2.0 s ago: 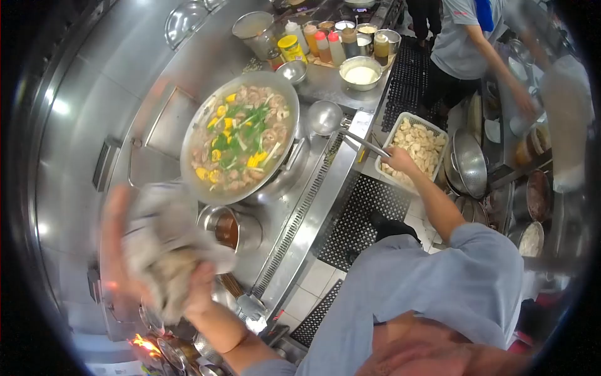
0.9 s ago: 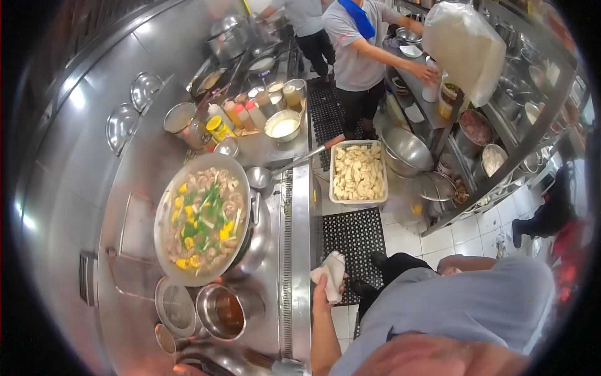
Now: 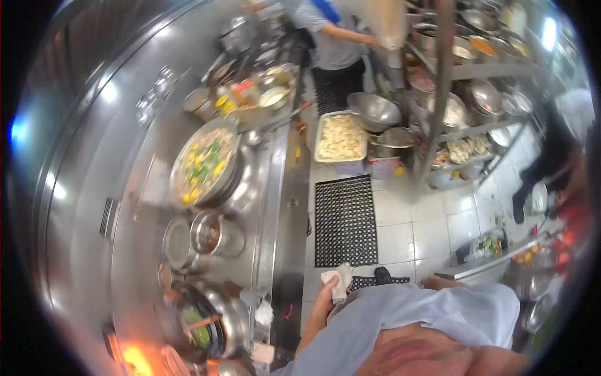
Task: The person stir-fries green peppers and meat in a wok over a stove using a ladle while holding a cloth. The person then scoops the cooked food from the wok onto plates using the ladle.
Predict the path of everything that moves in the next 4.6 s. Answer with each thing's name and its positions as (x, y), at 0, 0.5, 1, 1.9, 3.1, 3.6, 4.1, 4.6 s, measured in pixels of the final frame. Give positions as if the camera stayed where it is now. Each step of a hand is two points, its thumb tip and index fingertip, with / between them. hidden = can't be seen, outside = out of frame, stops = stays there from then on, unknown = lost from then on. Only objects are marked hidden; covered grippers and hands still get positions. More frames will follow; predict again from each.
white cloth: (338, 281) (322, 322) (316, 329) (332, 309) (337, 316) (298, 317) (273, 342) outside
left hand: (335, 277)/(342, 276) (319, 319)/(324, 315) (312, 327)/(318, 323) (329, 305)/(335, 300) (342, 314)/(341, 302) (291, 315)/(305, 308) (262, 346)/(273, 336) outside/(253, 368)
right hand: (420, 288)/(421, 287) (389, 273)/(388, 273) (392, 285)/(392, 286) (340, 325)/(343, 317) (341, 328)/(345, 324) (352, 314)/(355, 310) (233, 287)/(229, 281) (221, 339)/(218, 332)

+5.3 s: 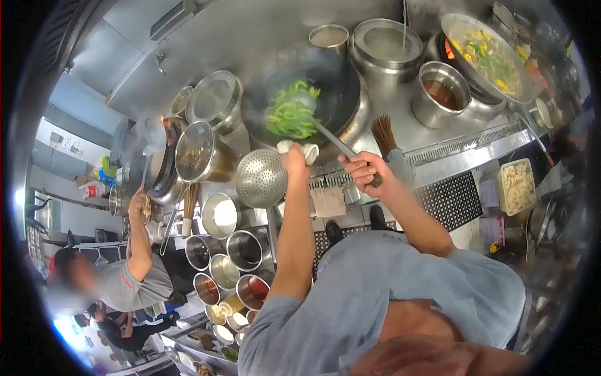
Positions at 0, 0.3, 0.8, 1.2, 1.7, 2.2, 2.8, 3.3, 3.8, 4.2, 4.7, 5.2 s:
white cloth: (302, 150) (303, 149) (303, 161) (306, 182) (302, 207) (298, 210) (299, 172) (302, 151) (273, 229) (275, 236) (266, 248) (262, 228)
black wok: (300, 99) (301, 97) (304, 100) (308, 110) (304, 119) (289, 114) (297, 109) (302, 95) stops
long steel ladle with wooden grip: (329, 134) (317, 120) (335, 114) (347, 118) (312, 122) (258, 144) (329, 152) (477, 113) (478, 109) (394, 102) (341, 129) (309, 84)
perforated steel strainer: (261, 179) (261, 179) (261, 179) (261, 179) (261, 179) (261, 179) (261, 179) (261, 179) (261, 179) (261, 178) (236, 157) (219, 143)
sliced green peppers: (292, 110) (301, 105) (300, 100) (297, 127) (282, 152) (259, 180) (259, 180) (259, 180) (259, 180) (260, 181) (227, 163) (302, 99)
left hand: (298, 143)/(298, 143) (299, 142)/(300, 141) (299, 153)/(300, 149) (302, 176)/(306, 172) (302, 201)/(306, 194) (299, 205)/(306, 199) (295, 163)/(296, 162) (299, 143)/(300, 144) (283, 230)/(276, 223) (274, 233)/(281, 226) (275, 246)/(272, 232) (269, 228)/(255, 216)
right hand: (354, 158)/(343, 157) (345, 175)/(340, 165) (357, 182)/(356, 173) (365, 201)/(368, 192) (342, 204)/(341, 195) (296, 215)/(292, 205) (359, 222)/(363, 213) (488, 141)/(485, 143) (485, 147)/(480, 145) (426, 154)/(417, 148) (354, 185)/(356, 180) (329, 142)/(331, 126)

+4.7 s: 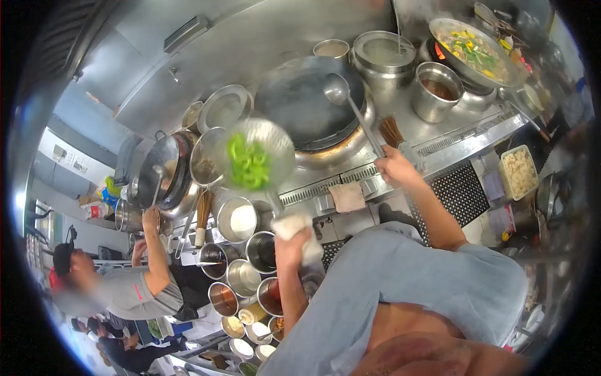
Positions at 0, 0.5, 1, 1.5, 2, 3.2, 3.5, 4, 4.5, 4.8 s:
white cloth: (297, 233) (289, 218) (313, 236) (369, 341) (449, 360) (264, 190) (285, 125) (286, 130) (288, 136) (288, 153)
long steel ladle with wooden grip: (359, 117) (330, 77) (350, 95) hidden hidden (262, 84) (311, 92) (369, 100) (271, 83) (242, 102)
perforated steel strainer: (257, 155) (239, 144) (283, 179) stops
small steel bowl: hidden hidden hidden outside outside (255, 150) (286, 100) (287, 79) (291, 107) (285, 120)
sliced green peppers: (248, 162) (318, 99) stops
brown meat slices: hidden hidden hidden outside hidden (255, 150) (288, 108) (310, 100) (313, 105) (315, 107)
left hand: (308, 228)/(301, 217) (296, 216)/(281, 206) (317, 231)/(308, 224) (359, 353)/(350, 342) (448, 372)/(445, 369) (250, 170)/(244, 177) (279, 111)/(282, 113) (289, 86)/(284, 78) (280, 116)/(276, 121) (275, 133)/(273, 138)
right hand: (376, 163)/(377, 160) (353, 122)/(352, 111) (366, 146)/(363, 138) (345, 156)/(355, 152) (287, 274)/(283, 282) (276, 76)/(275, 81) (338, 99)/(332, 101) (401, 134)/(398, 120) (305, 96)/(300, 92) (250, 101)/(254, 101)

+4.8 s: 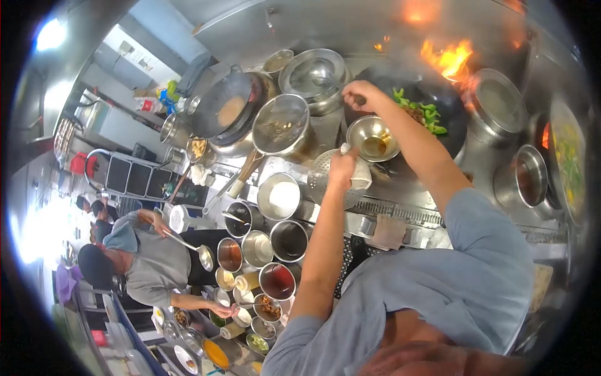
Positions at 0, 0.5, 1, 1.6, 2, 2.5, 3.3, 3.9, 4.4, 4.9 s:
white cloth: (359, 173) (366, 132) (378, 97) (372, 166) (394, 243) (417, 369) (414, 323) (399, 255) hidden hidden
long steel ladle with wooden grip: (336, 83) (408, 110) (489, 190) (482, 212) stops
small steel bowl: (374, 138) (382, 111) (405, 104) (408, 154) (432, 240) outside outside outside outside hidden
left hand: (357, 147)/(352, 146) (364, 113)/(368, 116) (392, 111)/(392, 100) (389, 170)/(372, 152) (407, 253)/(405, 234) (426, 375)/(430, 370) (408, 330)/(414, 321) (406, 256)/(413, 242) (412, 264)/(426, 245) (416, 266)/(415, 263)
right hand: (345, 93)/(349, 95) (439, 142)/(435, 141) (482, 251)/(496, 231) unknown

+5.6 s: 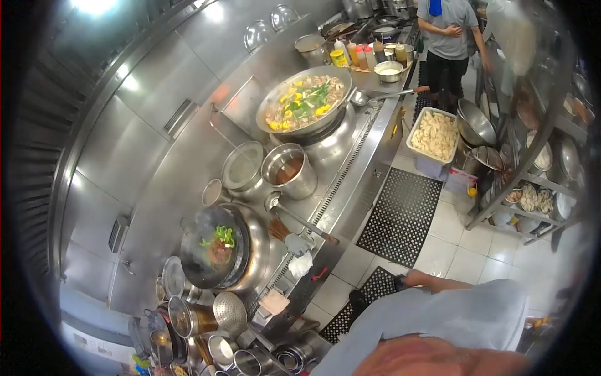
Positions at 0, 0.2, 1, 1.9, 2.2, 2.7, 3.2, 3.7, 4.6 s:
white cloth: hidden hidden (359, 285) (347, 264) (369, 243) (368, 261) (349, 277) (309, 296) hidden
long steel ladle with wooden grip: (299, 218) (299, 218) (299, 218) (299, 218) (299, 218) (299, 218) (299, 218) (299, 218) (270, 195)
left hand: (328, 322)/(325, 322) (334, 303)/(334, 302) (342, 277)/(368, 269) (354, 277)/(354, 261) (361, 284)/(360, 270) (332, 287)/(345, 278) (339, 279)/(335, 269) (319, 297)/(313, 290) (284, 299)/(264, 289)
right hand: (403, 284)/(402, 281) (368, 293)/(361, 282) (364, 277)/(364, 254) (346, 255)/(345, 245) (361, 204)/(366, 191) (396, 216)/(404, 224) (361, 275)/(355, 265) (328, 303)/(315, 303) (279, 210)/(287, 209)

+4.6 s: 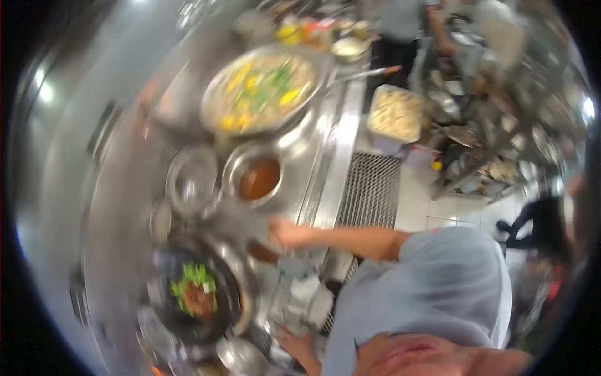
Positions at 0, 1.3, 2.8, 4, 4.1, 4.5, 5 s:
white cloth: hidden hidden (292, 335) (238, 341) (235, 340) (252, 346) (248, 340)
black wok: (194, 291) (194, 291) (194, 291) (201, 309) (199, 305) (206, 308) (199, 301)
long steel ladle with wooden grip: (246, 218) (256, 229) (286, 243) (210, 308) (214, 318) (222, 311) (214, 314)
sliced green peppers: (193, 282) (193, 282) (193, 282) (201, 297) (198, 300) (210, 307) (194, 303)
left hand: (307, 331)/(278, 328) (232, 234)/(230, 235) (299, 333)/(277, 333) (229, 339)/(230, 337) (228, 338)/(229, 336) (239, 345)/(238, 342) (239, 337)/(240, 336)
right hand: (273, 239)/(278, 234) (313, 261)/(302, 245) (340, 252)/(328, 237) (251, 329)/(229, 313) (255, 333)/(235, 319) (267, 333)/(243, 316) (258, 330)/(234, 318)

